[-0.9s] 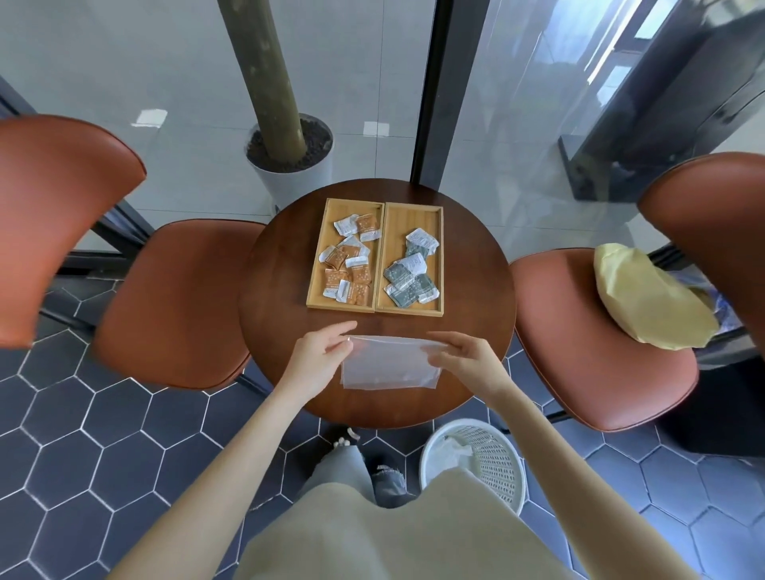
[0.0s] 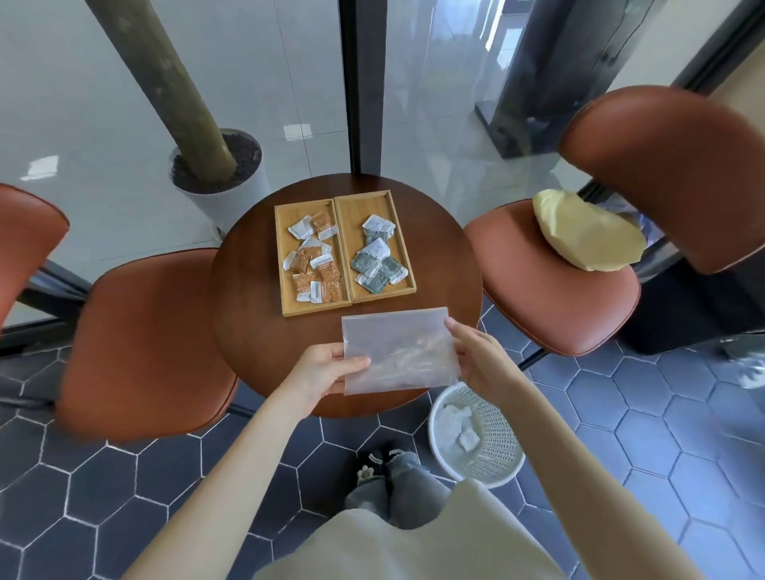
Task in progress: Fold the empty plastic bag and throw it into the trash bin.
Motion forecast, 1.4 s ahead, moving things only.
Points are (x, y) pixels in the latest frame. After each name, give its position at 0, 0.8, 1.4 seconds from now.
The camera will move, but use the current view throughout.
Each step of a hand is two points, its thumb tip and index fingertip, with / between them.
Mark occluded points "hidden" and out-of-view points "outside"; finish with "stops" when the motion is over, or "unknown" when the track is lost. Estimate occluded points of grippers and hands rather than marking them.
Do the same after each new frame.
translucent plastic bag: (399, 350) (541, 415) (487, 431)
left hand: (370, 359)/(373, 351) (495, 409)/(499, 407) (468, 400)/(460, 364)
right hand: (440, 323)/(425, 332) (571, 440)/(569, 436) (507, 447)/(505, 442)

